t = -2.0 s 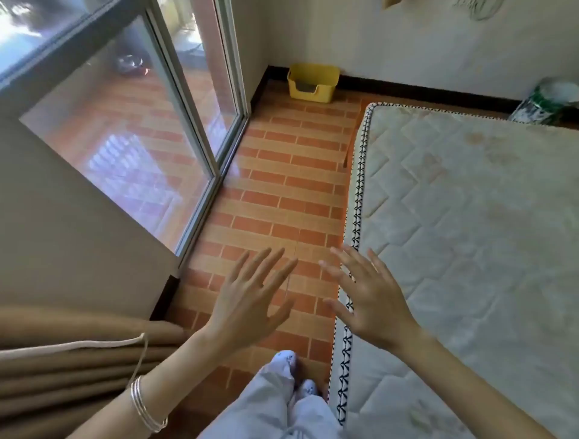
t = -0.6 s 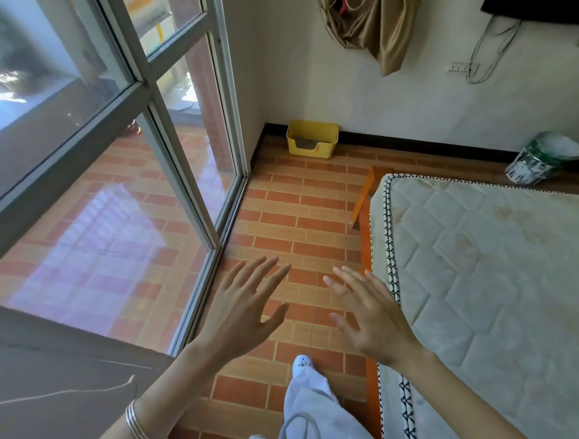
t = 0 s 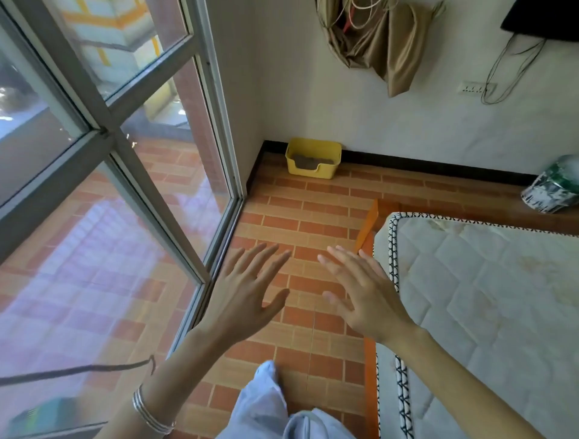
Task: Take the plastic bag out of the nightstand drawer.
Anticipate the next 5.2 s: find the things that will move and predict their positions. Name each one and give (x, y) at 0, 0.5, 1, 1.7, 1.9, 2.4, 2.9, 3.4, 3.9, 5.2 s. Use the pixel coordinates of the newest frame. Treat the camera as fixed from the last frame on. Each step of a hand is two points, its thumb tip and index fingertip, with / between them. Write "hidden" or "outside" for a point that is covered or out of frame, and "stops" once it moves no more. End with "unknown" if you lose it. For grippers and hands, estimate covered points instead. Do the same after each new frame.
left hand: (289, 287)/(288, 251) (241, 212)/(236, 192) (139, 369)/(100, 362) unknown
right hand: (325, 290)/(321, 255) (275, 213)/(266, 188) (167, 310)/(132, 304) unknown

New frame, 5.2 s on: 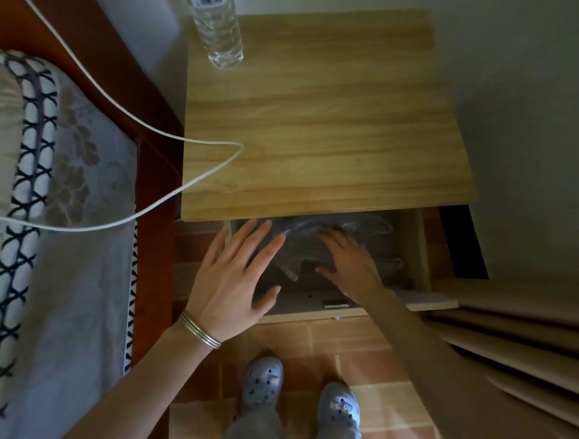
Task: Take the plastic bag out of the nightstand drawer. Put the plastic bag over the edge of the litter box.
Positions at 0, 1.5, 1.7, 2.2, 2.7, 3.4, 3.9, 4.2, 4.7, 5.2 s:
wooden nightstand drawer: (327, 276) (327, 276) (330, 276) (326, 224) (324, 224) (324, 224) hidden hidden hidden hidden
clear plastic bag: (326, 243) (345, 328) (345, 327) (341, 257) (382, 274) hidden hidden hidden hidden hidden
left hand: (279, 285)/(279, 236) (286, 372)/(290, 323) (274, 377)/(286, 325) (271, 288)/(282, 239) (317, 283)/(332, 240) unknown
right hand: (315, 265)/(317, 227) (357, 335)/(364, 314) (355, 334)/(367, 315) (350, 256)/(363, 237) (398, 270)/(396, 243) unknown

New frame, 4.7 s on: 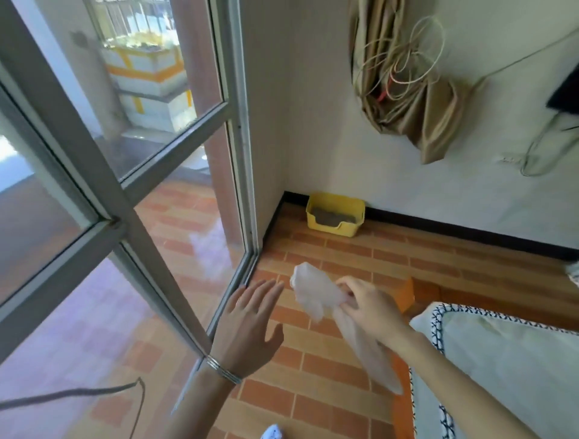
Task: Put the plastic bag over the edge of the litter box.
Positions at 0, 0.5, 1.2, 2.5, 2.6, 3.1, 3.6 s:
clear plastic bag: (337, 310) (363, 248) (373, 177) (333, 227) (332, 232) (330, 241) (331, 244)
left hand: (283, 326)/(283, 288) (316, 246)/(318, 225) (336, 170)/(334, 162) (327, 222)/(329, 218) (324, 229)/(327, 224) (320, 239)/(322, 234) (318, 244)/(319, 242)
right hand: (340, 301)/(335, 284) (368, 241)/(365, 231) (378, 171)/(372, 168) (333, 227)/(330, 225) (332, 232)/(330, 230) (333, 238)/(333, 234) (338, 242)/(338, 238)

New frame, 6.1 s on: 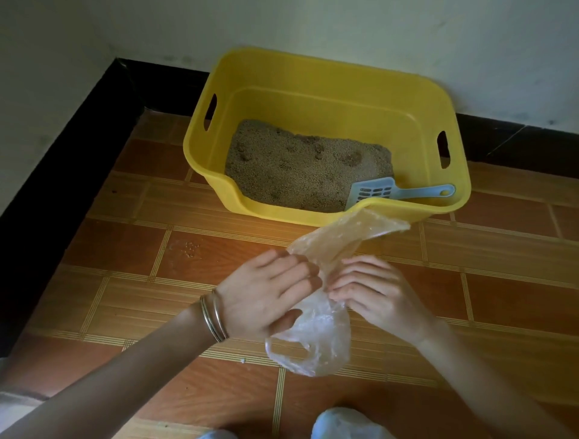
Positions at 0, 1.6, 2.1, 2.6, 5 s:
clear plastic bag: (324, 294) (306, 300) (308, 295) (310, 291) (302, 269)
left hand: (301, 310)/(316, 276) (271, 370)/(281, 317) unknown
right hand: (333, 283)/(328, 286) (311, 342)/(297, 312) unknown

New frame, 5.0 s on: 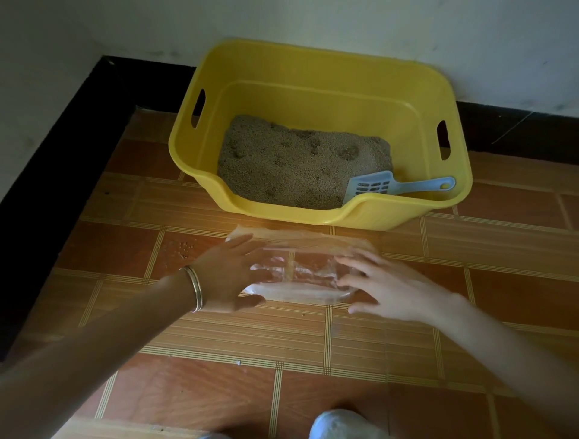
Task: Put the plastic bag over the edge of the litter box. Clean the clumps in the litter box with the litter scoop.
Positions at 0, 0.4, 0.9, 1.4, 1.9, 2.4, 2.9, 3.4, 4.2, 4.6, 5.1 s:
light blue litter scoop: (385, 186) (385, 186) (382, 189) (373, 191) (380, 189) (378, 175) (336, 182) (339, 173) (380, 154) (343, 145) (292, 139)
left hand: (256, 305)/(254, 288) (289, 236)/(301, 209) (294, 231)/(295, 224) (266, 196)/(267, 179) (252, 199)/(238, 200) (237, 171)/(219, 185) (232, 169)/(222, 184) (237, 176)/(216, 187) (232, 171)/(215, 185) (234, 175)/(216, 187) (233, 176)/(212, 185)
right hand: (349, 301)/(331, 274) (392, 221)/(375, 211) (402, 184)/(394, 175) (396, 188)/(380, 179) (405, 190)/(392, 176) (398, 165)/(386, 154) (352, 178)/(343, 160) (355, 167)/(348, 152) (386, 144)/(392, 143) (351, 138)/(350, 135) (298, 134)/(294, 127)

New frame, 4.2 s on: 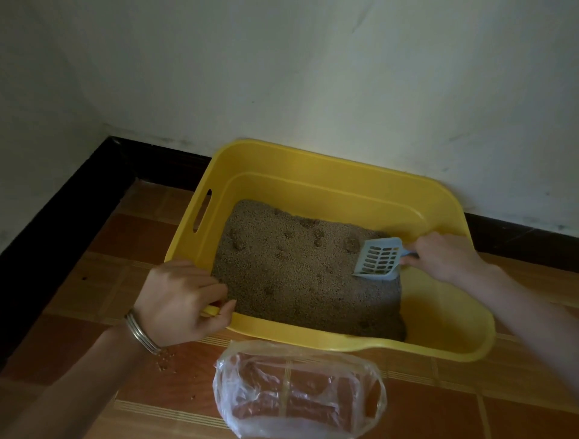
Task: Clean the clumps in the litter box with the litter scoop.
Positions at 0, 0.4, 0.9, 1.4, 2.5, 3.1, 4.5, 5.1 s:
light blue litter scoop: (387, 258) (348, 240) (295, 227) (298, 226) (316, 268) (324, 276) (316, 387) (325, 388)
left hand: (233, 294)/(211, 307) (234, 296)/(212, 308) (234, 300)/(208, 312) (232, 299)/(209, 309) (234, 296)/(210, 309) (233, 298)/(217, 311) (220, 391)/(238, 365) (222, 389)/(240, 362)
right hand: (395, 254)/(400, 250) (359, 240)/(356, 233) (304, 229)/(299, 218) (316, 236)/(315, 219) (344, 280)/(337, 256) (351, 290)/(343, 267) (347, 402)/(340, 373) (362, 396)/(349, 372)

